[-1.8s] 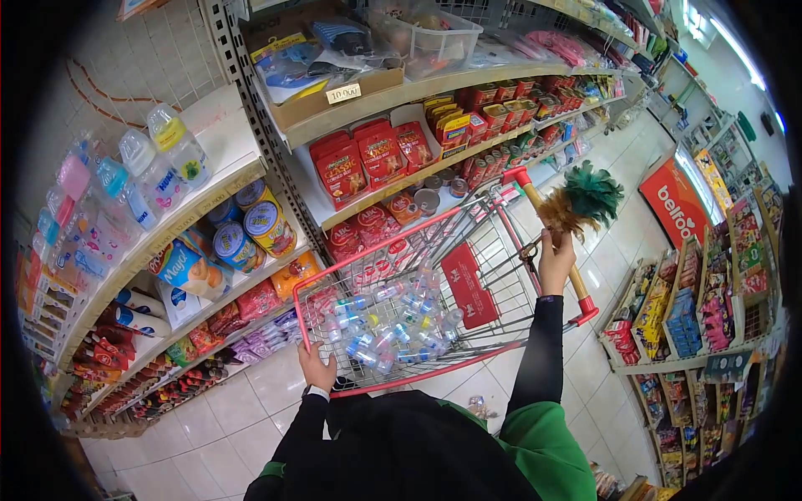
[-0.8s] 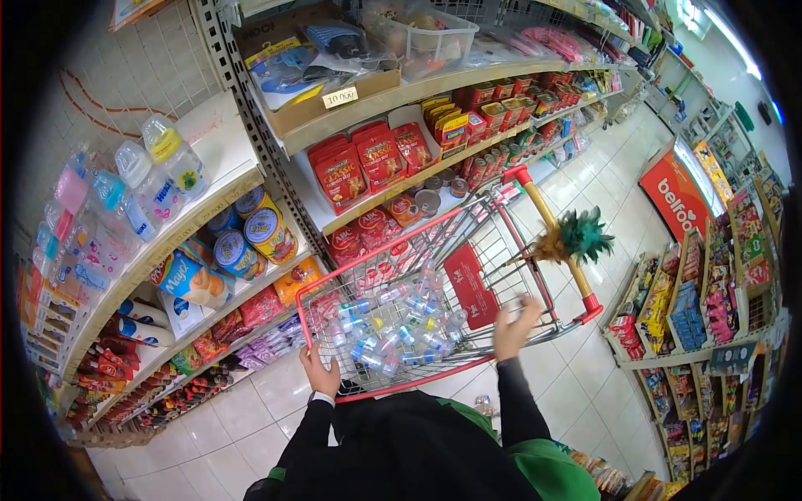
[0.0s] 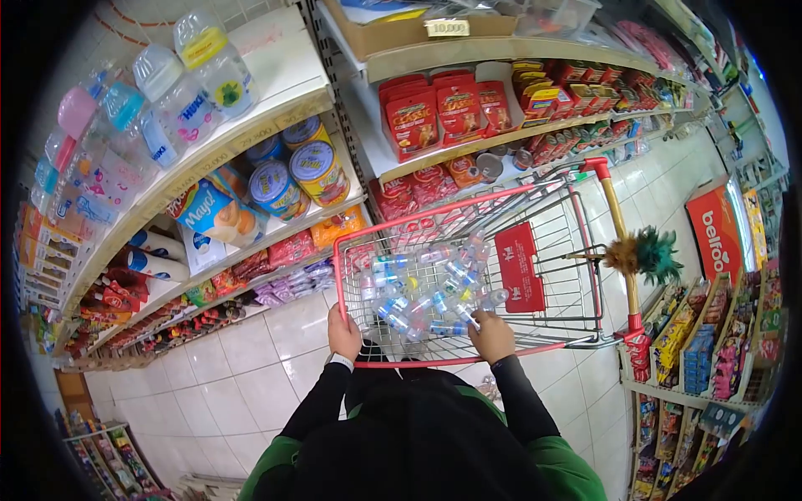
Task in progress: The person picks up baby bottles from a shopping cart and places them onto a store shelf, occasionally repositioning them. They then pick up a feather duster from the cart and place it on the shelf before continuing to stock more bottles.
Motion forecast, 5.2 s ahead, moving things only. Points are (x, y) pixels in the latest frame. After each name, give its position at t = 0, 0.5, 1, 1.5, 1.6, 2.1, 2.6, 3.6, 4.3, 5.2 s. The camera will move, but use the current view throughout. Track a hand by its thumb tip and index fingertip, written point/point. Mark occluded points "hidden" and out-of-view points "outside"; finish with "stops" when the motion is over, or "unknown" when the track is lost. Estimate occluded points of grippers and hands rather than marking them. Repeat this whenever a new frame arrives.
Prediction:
red-rimmed wire shopping cart: (464, 278) (452, 290) (436, 301) (413, 312) (409, 315) (405, 313) (408, 306) stops
white-collared baby bottle with pink print: (491, 301) (491, 301) (491, 301) (491, 301) (491, 301) (448, 320) (440, 323) (435, 263) (425, 293) (371, 343)
left hand: (349, 318)/(340, 302) (332, 338)/(325, 324) (316, 349)/(310, 338) (296, 361)/(289, 350) (294, 364)/(286, 352) (293, 365)/(283, 353) (302, 378)/(296, 378) (304, 371)/(294, 364) (309, 381)/(277, 362) (333, 392)/(285, 373)
right hand: (471, 329)/(475, 323) (466, 351)/(470, 352) (443, 363)/(448, 364) (418, 373)/(422, 373) (428, 363)/(428, 360) (433, 342)/(443, 324) (435, 330)/(440, 313) (461, 259)/(447, 236) (420, 269)/(407, 273) (377, 338)/(377, 324)

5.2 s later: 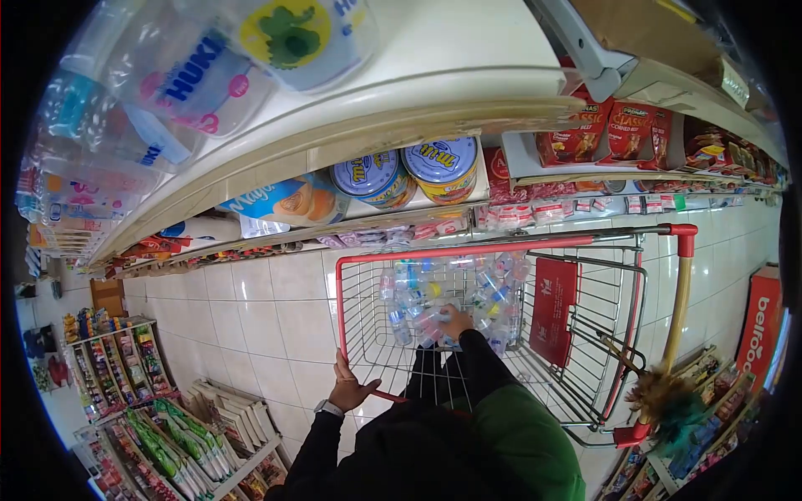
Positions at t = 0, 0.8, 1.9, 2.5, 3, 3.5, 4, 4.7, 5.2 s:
white-collared baby bottle with pink print: (430, 323) outside hidden hidden hidden hidden hidden hidden hidden
small blue baby bottle: hidden (466, 451) (567, 437) (567, 405) (571, 446) outside outside outside outside
left hand: (380, 383)/(334, 351) (382, 372)/(336, 337) (435, 290)/(442, 237) (442, 284)/(447, 238) (460, 299)/(465, 244) (460, 311)/(470, 254) (437, 389)/(459, 376) (368, 395)/(345, 361) (384, 377)/(363, 341)
right hand: (439, 326)/(443, 310) (496, 493)/(532, 371) (581, 466)/(615, 377) (598, 431)/(611, 343) (611, 481)/(626, 365) outside/(617, 421) outside/(692, 459) unknown

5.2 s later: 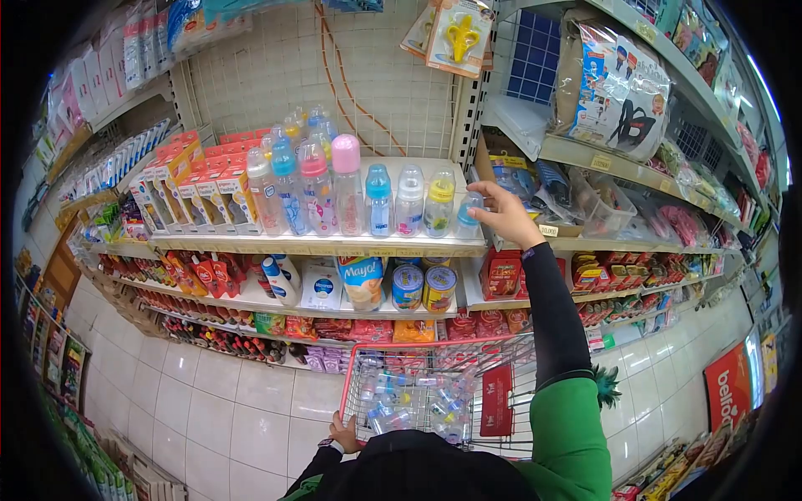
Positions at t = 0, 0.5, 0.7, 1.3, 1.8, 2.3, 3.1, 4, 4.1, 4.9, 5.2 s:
white-collared baby bottle with pink print: hidden hidden hidden hidden hidden hidden hidden hidden hidden (427, 439) (432, 401)
right hand: (470, 213)/(470, 189) (475, 204)/(470, 191) (476, 206)/(470, 200) (470, 207)/(466, 194) (473, 208)/(464, 191) (464, 207)/(468, 188) (465, 213)/(468, 188) (482, 344)/(484, 338) (473, 376)/(473, 371) (439, 438)/(444, 431) (443, 405)/(438, 396)

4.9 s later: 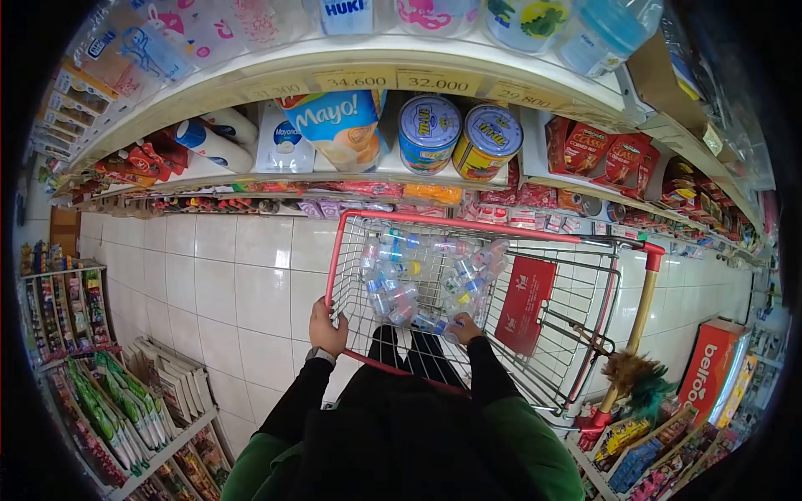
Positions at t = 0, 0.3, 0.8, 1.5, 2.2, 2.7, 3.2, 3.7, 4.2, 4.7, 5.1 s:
white-collared baby bottle with pink print: (435, 324) (447, 306) (444, 321) (417, 351) hidden hidden outside outside outside outside outside
left hand: (341, 314)/(330, 298) (342, 316)/(328, 298) (344, 313)/(317, 290) (370, 372)/(384, 335) (365, 320)/(338, 283) (372, 345)/(357, 306) (372, 347)/(358, 308) (372, 347)/(358, 309) (372, 348)/(358, 309) (368, 347)/(358, 306) (366, 364)/(354, 311)
right hand: (449, 325)/(455, 316) (460, 318)/(456, 298) (471, 371)/(442, 298) (435, 397)/(455, 329) unknown

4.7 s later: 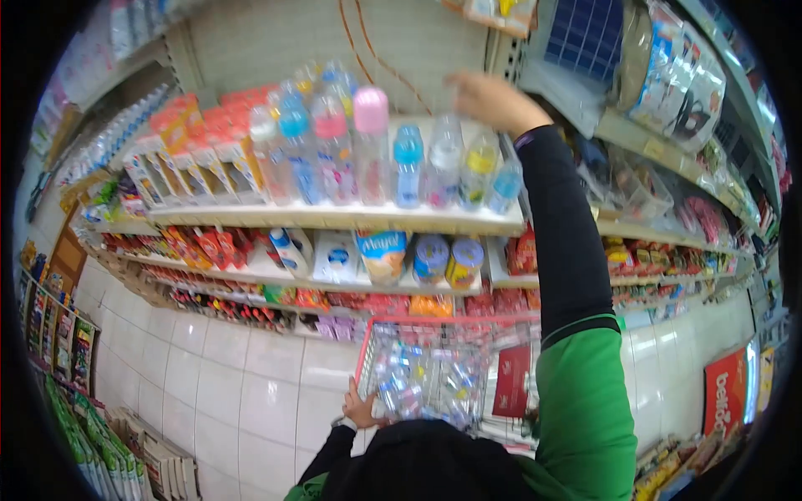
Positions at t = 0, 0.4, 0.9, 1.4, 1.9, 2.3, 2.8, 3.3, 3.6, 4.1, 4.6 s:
yellow-collared baby bottle: hidden hidden (407, 383) (402, 378) (426, 336) (447, 335) (500, 348) (593, 255) (569, 108) (489, 136) (483, 137)
right hand: (458, 101)/(450, 87) (448, 365)/(436, 358) (404, 367)/(406, 364) (412, 375)/(411, 369) (449, 343)/(413, 335) (477, 343)/(427, 329) (520, 348)/(510, 298) (604, 268)/(629, 212) (568, 115)/(583, 78) (492, 135)/(488, 111) (485, 136)/(475, 116)

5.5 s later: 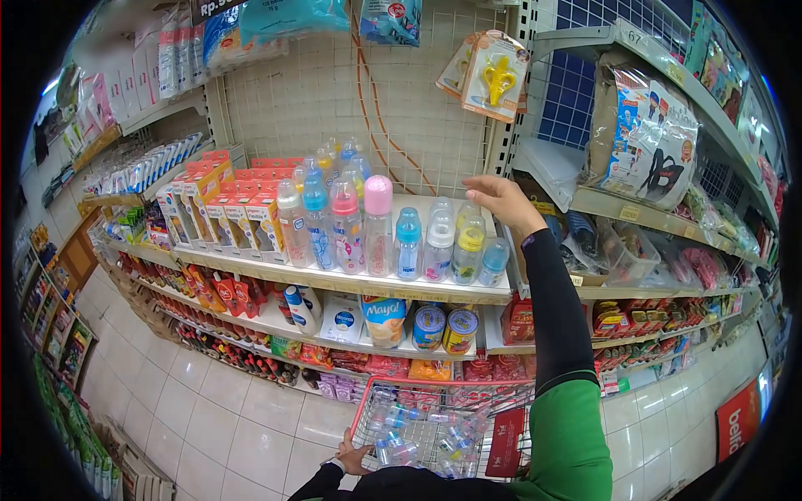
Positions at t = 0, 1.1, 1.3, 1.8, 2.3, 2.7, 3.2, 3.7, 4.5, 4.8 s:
yellow-collared baby bottle: hidden hidden hidden (447, 466) (431, 462) (442, 435) (482, 392) (476, 418) (432, 416) (553, 185)
left hand: (373, 475)/(373, 448) (371, 476)/(372, 447) (374, 481)/(373, 446) (377, 481)/(374, 447) (376, 481)/(378, 445) (376, 480)/(375, 446) (370, 473)/(372, 449) (371, 469)/(371, 448) (413, 446)/(393, 412) (388, 434)/(358, 396)
right hand: (468, 195)/(464, 183) (587, 393)/(497, 305) (567, 359)/(513, 322) (449, 462)/(455, 454) (429, 462)/(440, 454) (445, 434)/(454, 424) (504, 375)/(510, 357) (500, 395)/(514, 360) (467, 415)/(464, 383) (558, 190)/(565, 150)

